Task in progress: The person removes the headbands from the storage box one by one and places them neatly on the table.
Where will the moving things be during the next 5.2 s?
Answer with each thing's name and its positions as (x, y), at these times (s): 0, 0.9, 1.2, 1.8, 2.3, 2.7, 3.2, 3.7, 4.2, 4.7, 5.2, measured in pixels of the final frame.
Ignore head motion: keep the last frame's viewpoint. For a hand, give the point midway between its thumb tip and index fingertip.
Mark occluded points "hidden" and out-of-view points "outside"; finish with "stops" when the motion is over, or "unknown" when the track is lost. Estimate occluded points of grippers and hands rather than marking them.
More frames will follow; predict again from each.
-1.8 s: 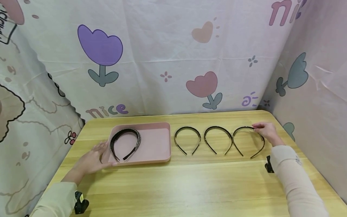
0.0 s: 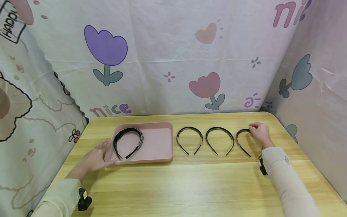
right hand: (249, 127) (238, 122) (231, 121) (225, 123) (212, 126) (204, 126) (188, 126) (173, 127) (160, 130) (152, 132) (141, 134)

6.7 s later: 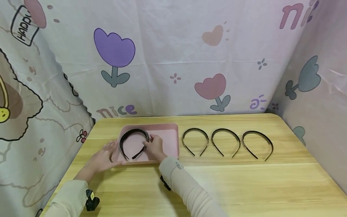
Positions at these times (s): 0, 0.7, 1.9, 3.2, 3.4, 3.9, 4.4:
black toothed headband: (134, 143) (136, 143) (137, 145) (140, 142) (142, 141) (147, 139) (154, 139)
right hand: (142, 139) (143, 139) (145, 139) (147, 137) (150, 136) (156, 134) (164, 133)

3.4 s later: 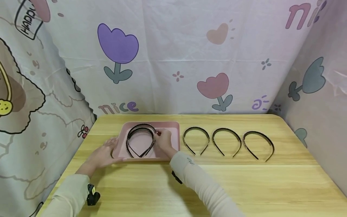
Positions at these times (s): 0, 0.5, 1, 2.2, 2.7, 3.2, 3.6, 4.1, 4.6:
black toothed headband: (143, 139) (148, 137) (155, 137) (171, 143) (178, 149) (187, 153) (194, 158) (201, 167) (202, 175)
right hand: (151, 133) (157, 132) (165, 131) (181, 138) (188, 144) (197, 149) (204, 154) (212, 163) (214, 171)

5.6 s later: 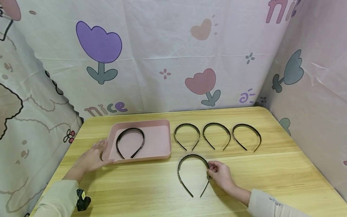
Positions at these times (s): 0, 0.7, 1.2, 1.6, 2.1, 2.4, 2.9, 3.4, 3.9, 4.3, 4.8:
right hand: (205, 170) (205, 159) (194, 147) (179, 143) (163, 137) (155, 134) (148, 129) (147, 129) (141, 133) (140, 135) (138, 138)

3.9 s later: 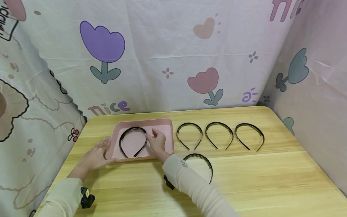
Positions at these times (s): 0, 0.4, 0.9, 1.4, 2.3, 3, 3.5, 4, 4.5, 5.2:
black toothed headband: (133, 141) (133, 141) (133, 141) (134, 142) (135, 142) (137, 142) (139, 142) (142, 142) (144, 140) (146, 137)
black toothed headband: hidden hidden hidden hidden (135, 143) (137, 143) (139, 143) (141, 142) stops
right hand: (144, 132) (143, 135) (141, 137) (140, 138) (143, 137) (144, 138) (147, 137) (151, 136) (152, 135) (155, 131)

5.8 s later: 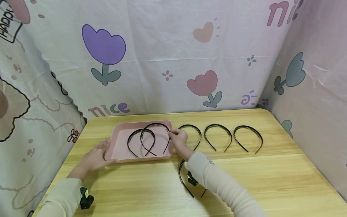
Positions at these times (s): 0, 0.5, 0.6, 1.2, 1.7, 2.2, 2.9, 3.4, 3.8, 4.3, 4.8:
black toothed headband: (155, 138) (162, 140) (163, 141) (169, 146) (176, 150) (186, 152) (203, 157) (214, 163) (224, 167) (231, 171) (232, 172)
right hand: (164, 133) (171, 134) (172, 135) (180, 140) (186, 144) (198, 147) (216, 153) (228, 160) (236, 164) (244, 169) (245, 172)

